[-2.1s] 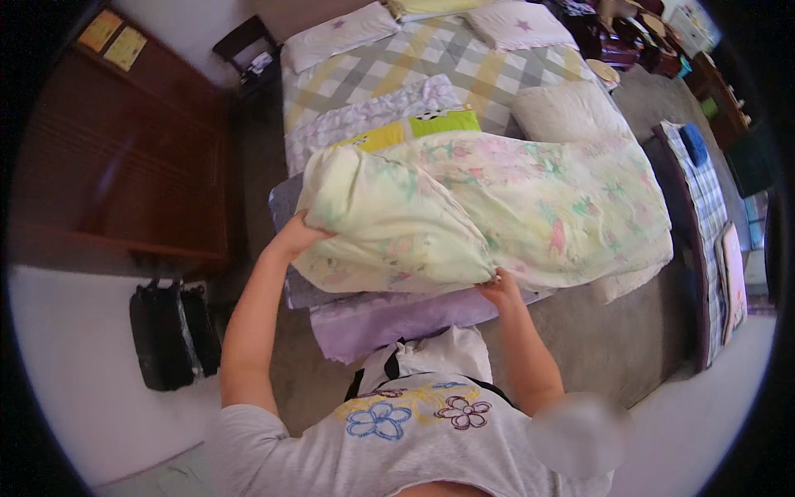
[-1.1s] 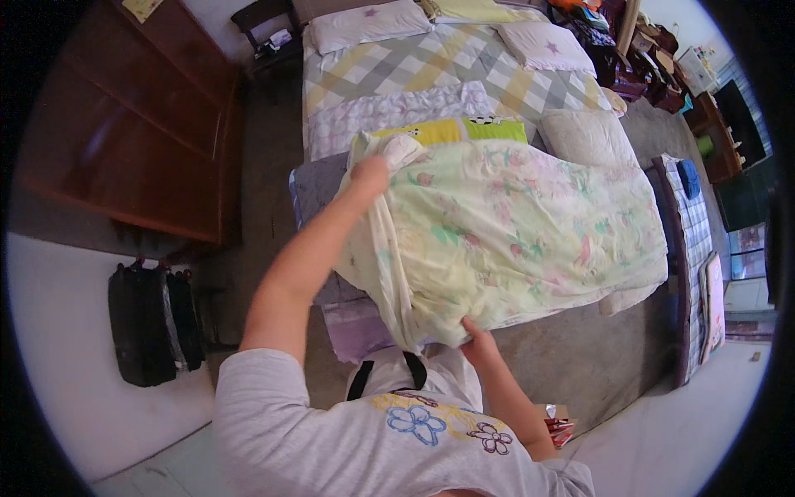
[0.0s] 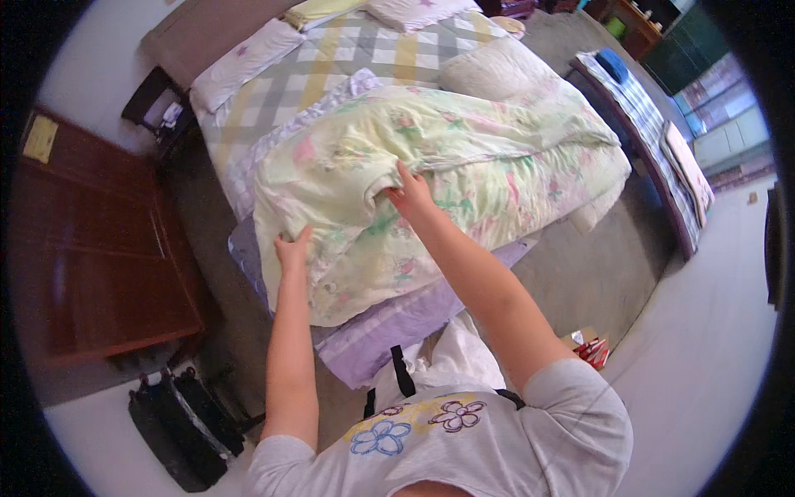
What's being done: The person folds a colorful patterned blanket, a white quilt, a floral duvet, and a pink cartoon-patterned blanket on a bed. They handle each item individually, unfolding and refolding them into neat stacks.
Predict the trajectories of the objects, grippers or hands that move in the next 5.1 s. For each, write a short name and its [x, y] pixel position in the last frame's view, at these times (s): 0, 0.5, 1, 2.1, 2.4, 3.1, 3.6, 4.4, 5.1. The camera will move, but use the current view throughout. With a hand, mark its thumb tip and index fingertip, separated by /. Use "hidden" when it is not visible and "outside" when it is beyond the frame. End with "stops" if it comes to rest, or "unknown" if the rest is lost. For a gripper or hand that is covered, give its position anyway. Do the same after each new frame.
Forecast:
pale green floral duvet: [435, 193] [440, 191] [422, 195] [384, 201] [383, 189] [277, 173] [323, 210] [353, 214] [366, 204]
left hand: [303, 225]/[283, 228] [235, 261]/[234, 246] [265, 263]/[262, 264] [247, 203]/[239, 193] [274, 155]/[277, 144] [188, 99]/[208, 60] [230, 188]/[237, 190] [256, 190]/[263, 182] [254, 190]/[257, 188]
right hand: [397, 161]/[400, 166] [390, 245]/[394, 230] [412, 247]/[402, 249] [323, 315]/[333, 309] [335, 311]/[345, 307] [274, 352]/[301, 348] [295, 345]/[308, 345] [273, 327]/[291, 333] [274, 318]/[293, 323]

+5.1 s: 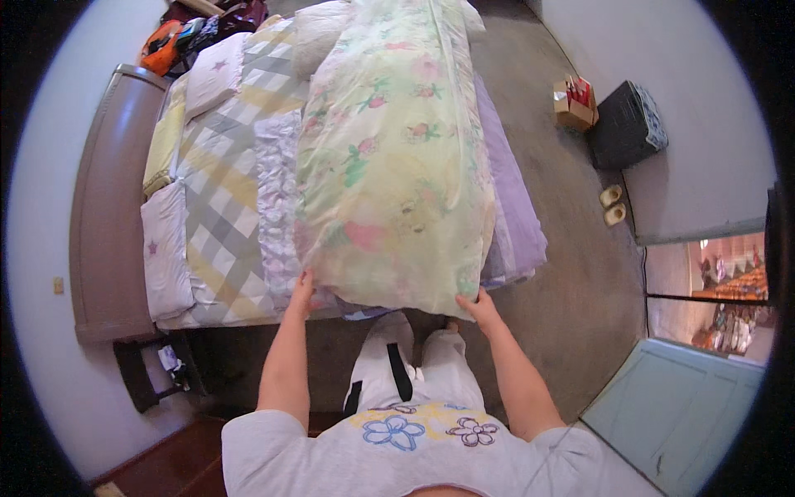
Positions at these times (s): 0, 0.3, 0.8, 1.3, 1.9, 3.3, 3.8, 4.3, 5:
pale green floral duvet: [395, 149] [395, 161] [398, 161] [399, 154] [411, 47] [410, 55] [409, 17] [401, 13] [398, 12]
left hand: [310, 270]/[306, 274] [307, 264]/[306, 265] [314, 293]/[309, 292] [321, 283]/[327, 278] outside [409, 116]/[386, 115] [442, 10]/[429, 4] outside outside
right hand: [457, 298]/[466, 286] [459, 299]/[465, 291] [493, 300]/[504, 293] [496, 303]/[515, 270] [537, 15]/[520, 14] [494, 97]/[481, 101] [472, 3]/[471, 10] [440, 0]/[441, 6] [411, 5]/[415, 9]

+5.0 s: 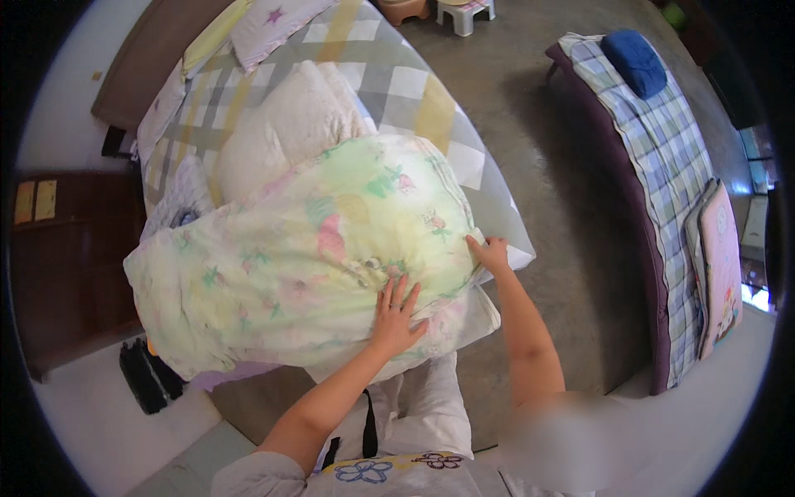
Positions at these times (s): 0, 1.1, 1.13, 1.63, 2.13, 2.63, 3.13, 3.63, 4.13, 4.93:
pale green floral duvet: [317, 261] [243, 295] [241, 298] [220, 294] [205, 297] [222, 295] [197, 306] [165, 315] [169, 311] [182, 320]
left hand: [424, 320]/[418, 286] [315, 276]/[332, 264] [302, 280]/[322, 267] [258, 291]/[269, 280] [243, 275]/[237, 259] [241, 299]/[214, 281] [198, 300]/[194, 291] [149, 351]/[164, 340] [175, 366]/[175, 354] [190, 380]/[194, 380]
right hand: [469, 239]/[484, 240] [361, 257]/[375, 229] [339, 272]/[350, 239] [297, 369]/[293, 335] [289, 373]/[260, 355] [321, 276]/[337, 265] [225, 319]/[230, 292] [133, 340]/[122, 313] [135, 277]/[120, 257] [144, 264]/[145, 245]

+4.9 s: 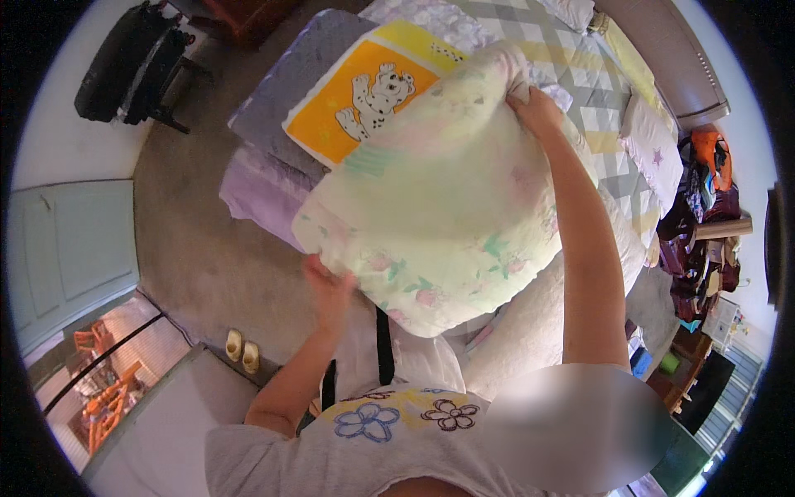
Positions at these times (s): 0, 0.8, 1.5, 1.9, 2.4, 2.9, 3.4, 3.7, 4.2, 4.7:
pale green floral duvet: [441, 199] [451, 187] [458, 187] [398, 131] [455, 33] [428, 109] [432, 106] [428, 108] [440, 114] [443, 111]
left hand: [356, 270]/[324, 249] [400, 284]/[396, 267] [354, 240]/[393, 244] [241, 76]/[294, 88] outside [291, 81]/[283, 71] [312, 33]/[308, 29] outside outside [295, 47]/[300, 18]
right hand: [506, 96]/[527, 93] [568, 169]/[577, 157] [603, 150]/[600, 158] [668, 103]/[639, 80] [625, 184]/[609, 177] [521, 234]/[529, 250] [566, 196]/[558, 206] [585, 125]/[584, 144] [597, 129]/[602, 143] [533, 227]/[551, 223]

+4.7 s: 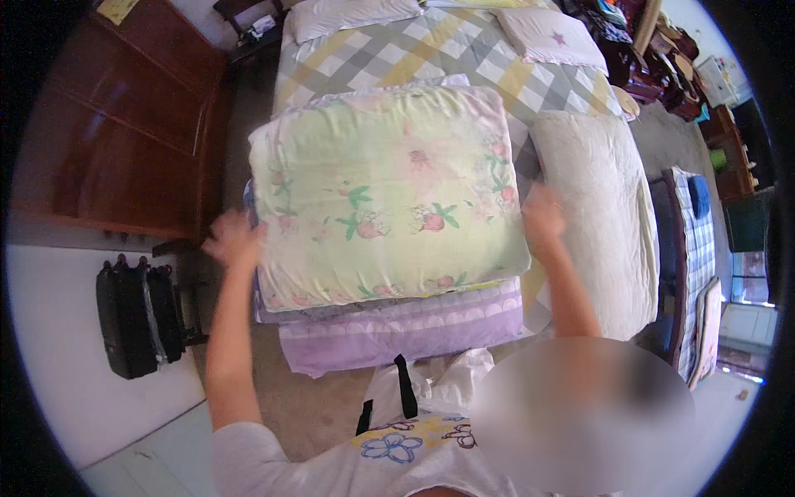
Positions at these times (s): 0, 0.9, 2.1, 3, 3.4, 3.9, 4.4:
left hand: [252, 240]/[235, 218] [339, 154]/[326, 136] [423, 187]/[419, 173] [652, 328]/[657, 311] [693, 339]/[695, 332] [701, 334]/[708, 332] [694, 327]/[702, 329]
right hand: [520, 209]/[530, 191] [452, 150]/[464, 128] [564, 329]/[563, 325] [662, 396]/[663, 394] [679, 388]/[675, 387] [696, 365]/[692, 364] [691, 357]/[684, 357]

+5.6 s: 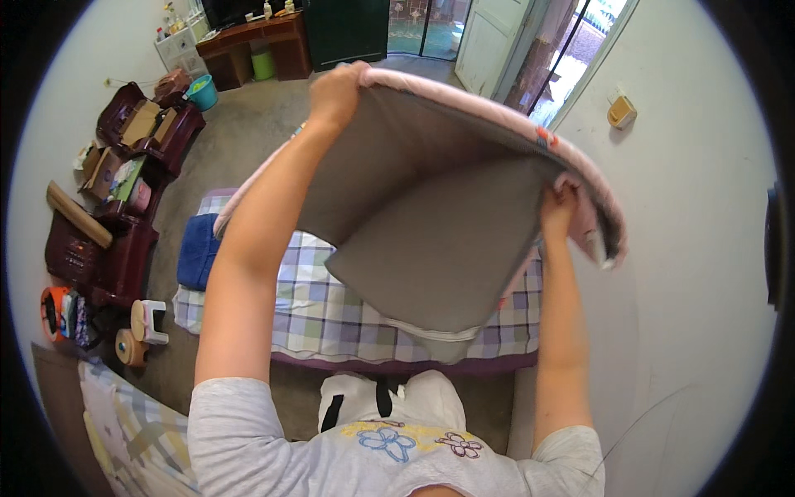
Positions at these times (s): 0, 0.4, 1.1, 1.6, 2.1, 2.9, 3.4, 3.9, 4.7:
pink cartoon-patterned blanket: [429, 199] [362, 158] [322, 309] [338, 314] [323, 285] [322, 274] [377, 274] [411, 277] [361, 268]
left hand: [355, 77]/[364, 71] [135, 99]/[134, 81] [162, 312]/[164, 312] [171, 296]/[176, 290] [152, 135]/[156, 133] [229, 300]/[218, 298] [448, 353]/[452, 342] [484, 359]/[501, 343] [390, 357]/[396, 352]
right hand: [550, 185]/[554, 181] [659, 206]/[656, 197] [561, 337]/[557, 333] [528, 310]/[524, 305] [599, 130]/[588, 130] [457, 327]/[466, 317] [390, 351]/[391, 336] [529, 338]/[534, 333] [442, 279]/[455, 256]

